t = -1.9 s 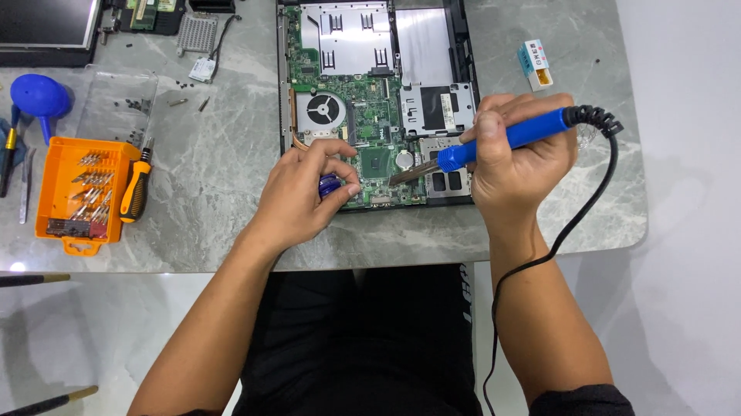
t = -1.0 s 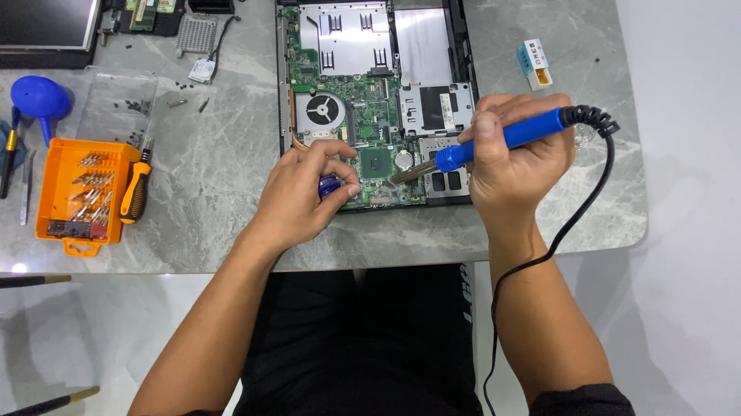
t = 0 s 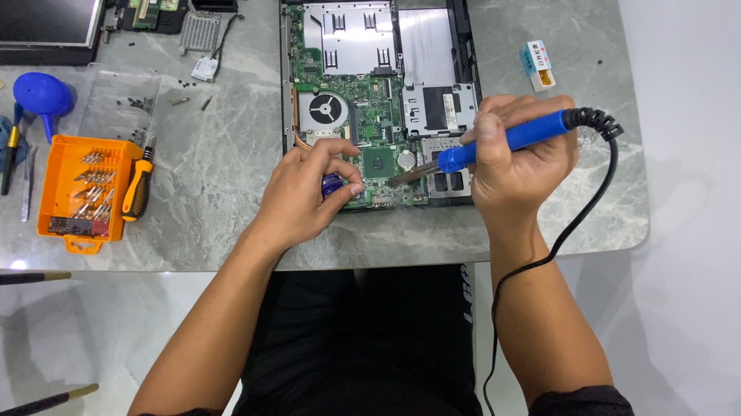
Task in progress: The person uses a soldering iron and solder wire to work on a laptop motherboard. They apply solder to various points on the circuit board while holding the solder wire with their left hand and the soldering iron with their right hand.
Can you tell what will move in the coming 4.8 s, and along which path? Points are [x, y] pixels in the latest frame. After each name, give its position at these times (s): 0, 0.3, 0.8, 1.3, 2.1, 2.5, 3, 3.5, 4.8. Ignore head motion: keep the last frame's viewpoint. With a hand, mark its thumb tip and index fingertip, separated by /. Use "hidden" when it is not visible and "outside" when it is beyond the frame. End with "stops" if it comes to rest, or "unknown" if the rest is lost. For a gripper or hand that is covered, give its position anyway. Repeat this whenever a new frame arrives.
blue soldering iron: [472, 153] [472, 152] [471, 154] [476, 152] [532, 146] [573, 149] [589, 148] [565, 153] [541, 118]
right hand: [484, 109]/[499, 129] [485, 108]/[500, 131] [482, 110]/[497, 129] [487, 104]/[503, 128] [583, 101]/[583, 124] [655, 127]/[608, 142] [677, 127]/[616, 148] [640, 123]/[589, 151] [618, 94]/[571, 119]

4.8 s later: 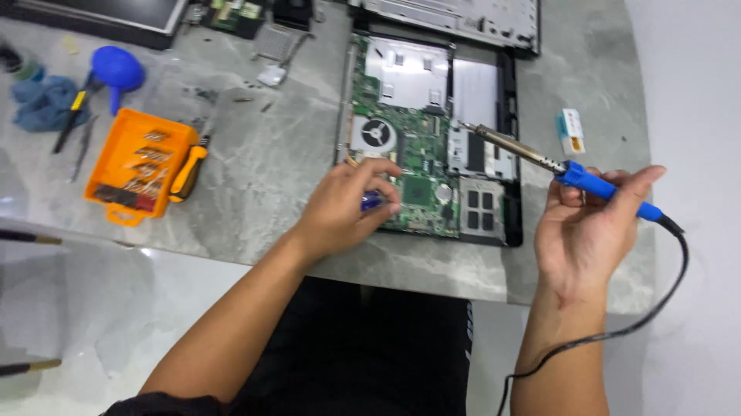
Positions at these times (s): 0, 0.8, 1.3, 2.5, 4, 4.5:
blue soldering iron: [584, 180] [337, 125] [286, 121] [268, 131] [576, 225] [595, 231]
purple solder wire spool: [370, 201] [133, 116] [141, 126] [141, 125] [333, 198] [339, 188]
left hand: [402, 208]/[400, 175] [163, 108]/[147, 89] [170, 124]/[158, 95] [168, 124]/[155, 93] [367, 199]/[353, 167] [369, 188]/[362, 162]
right hand: [659, 173]/[610, 186] [358, 123]/[367, 128] [303, 115]/[299, 116] [273, 133]/[277, 132] [587, 256]/[606, 249] [633, 241]/[621, 233]

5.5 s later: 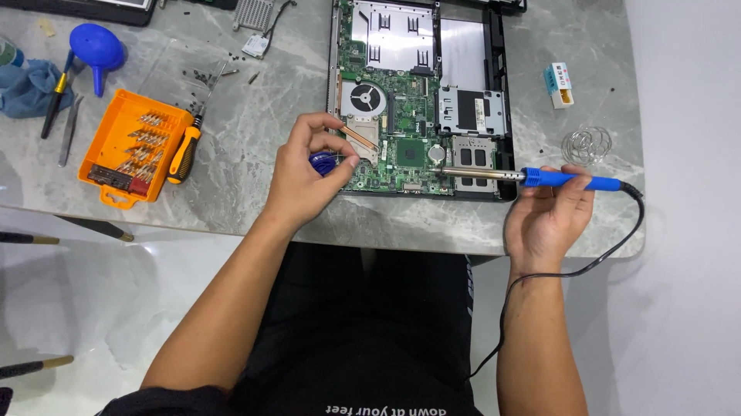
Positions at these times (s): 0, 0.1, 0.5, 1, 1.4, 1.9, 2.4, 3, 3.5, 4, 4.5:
purple solder wire spool: [323, 163] [324, 165] [337, 170] [352, 167] stops
left hand: [354, 162]/[340, 128] [353, 162]/[341, 126] [363, 181]/[362, 141] [371, 184]/[381, 132] [371, 181]/[380, 128] [370, 179]/[375, 130] [369, 178]/[375, 131] [367, 179]/[374, 130] [369, 178]/[376, 135] [370, 178]/[375, 137] [372, 165]/[372, 134]

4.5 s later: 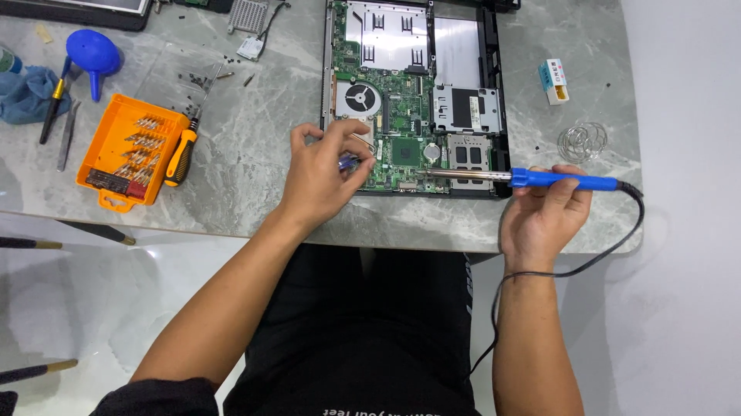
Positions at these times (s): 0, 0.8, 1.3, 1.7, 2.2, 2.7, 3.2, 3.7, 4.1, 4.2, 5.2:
blue soldering iron: [535, 178] [500, 180] [493, 178] [492, 179] [492, 179] [492, 179] [492, 179] [513, 178] [495, 180] stops
purple solder wire spool: [347, 163] [319, 156] stops
left hand: [367, 164]/[366, 133] [350, 151]/[333, 121] stops
right hand: [578, 180]/[561, 172] [526, 177]/[534, 169] [516, 173]/[524, 169] [515, 174]/[525, 170] [512, 176]/[523, 170] [513, 175]/[522, 168] [515, 170]/[522, 170] [548, 177]/[548, 172] [522, 173]/[526, 171] [521, 172]/[525, 170] [527, 176]/[531, 172]

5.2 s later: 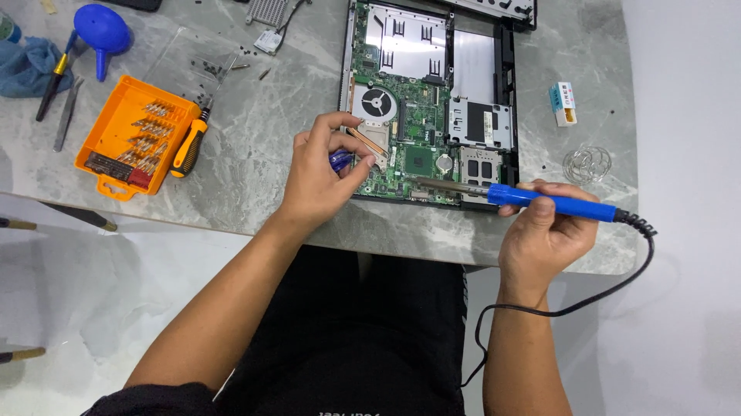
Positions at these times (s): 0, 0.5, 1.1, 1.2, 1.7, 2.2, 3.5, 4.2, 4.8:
blue soldering iron: [519, 198] [511, 197] [518, 196] [516, 195] [526, 193] [577, 169] [623, 65] [568, 41] [569, 56]
purple solder wire spool: [340, 159] [340, 160] [341, 161] [340, 160] [340, 160] [329, 138] [346, 60] [362, 69] [366, 82]
left hand: [369, 160]/[357, 126] [369, 162]/[358, 126] [368, 161]/[356, 125] [368, 161]/[356, 125] [369, 161]/[357, 125] [360, 137]/[346, 96] [377, 55]/[364, 30] [396, 72]/[382, 41] [399, 92]/[395, 56]
right hand: [549, 196]/[549, 192] [538, 192]/[539, 190] [547, 192]/[547, 190] [546, 190]/[544, 188] [557, 192]/[555, 188] [614, 174]/[593, 169] [677, 66]/[661, 62] [615, 26]/[598, 36] [612, 30]/[595, 51]

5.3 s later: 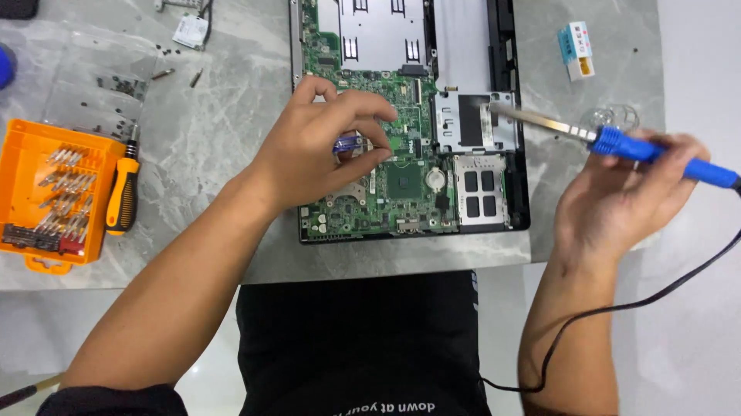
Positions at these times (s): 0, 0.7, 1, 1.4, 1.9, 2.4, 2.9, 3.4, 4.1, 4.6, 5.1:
blue soldering iron: [628, 147] [576, 190] [567, 189] [572, 192] [570, 190] [570, 204] [567, 207] [547, 214] [517, 226] [523, 224] [575, 212]
purple solder wire spool: [346, 143] [366, 177] [358, 168] [296, 207] [276, 231] [285, 227] stops
left hand: [387, 153]/[389, 120] [387, 183]/[408, 163] [383, 183]/[403, 153] [349, 209]/[342, 171] [318, 222]/[300, 186] [322, 224]/[304, 176] [326, 222]/[312, 184] [325, 222]/[313, 187] [329, 224]/[320, 189] stops
right hand: [687, 146]/[658, 153] [625, 190]/[605, 182] [619, 183]/[599, 179] [628, 191]/[600, 183] [625, 188]/[601, 182] [622, 206]/[602, 196] [622, 212]/[604, 202] [592, 207]/[584, 196] [560, 225]/[551, 211] [566, 225]/[558, 210] [635, 219]/[612, 212]

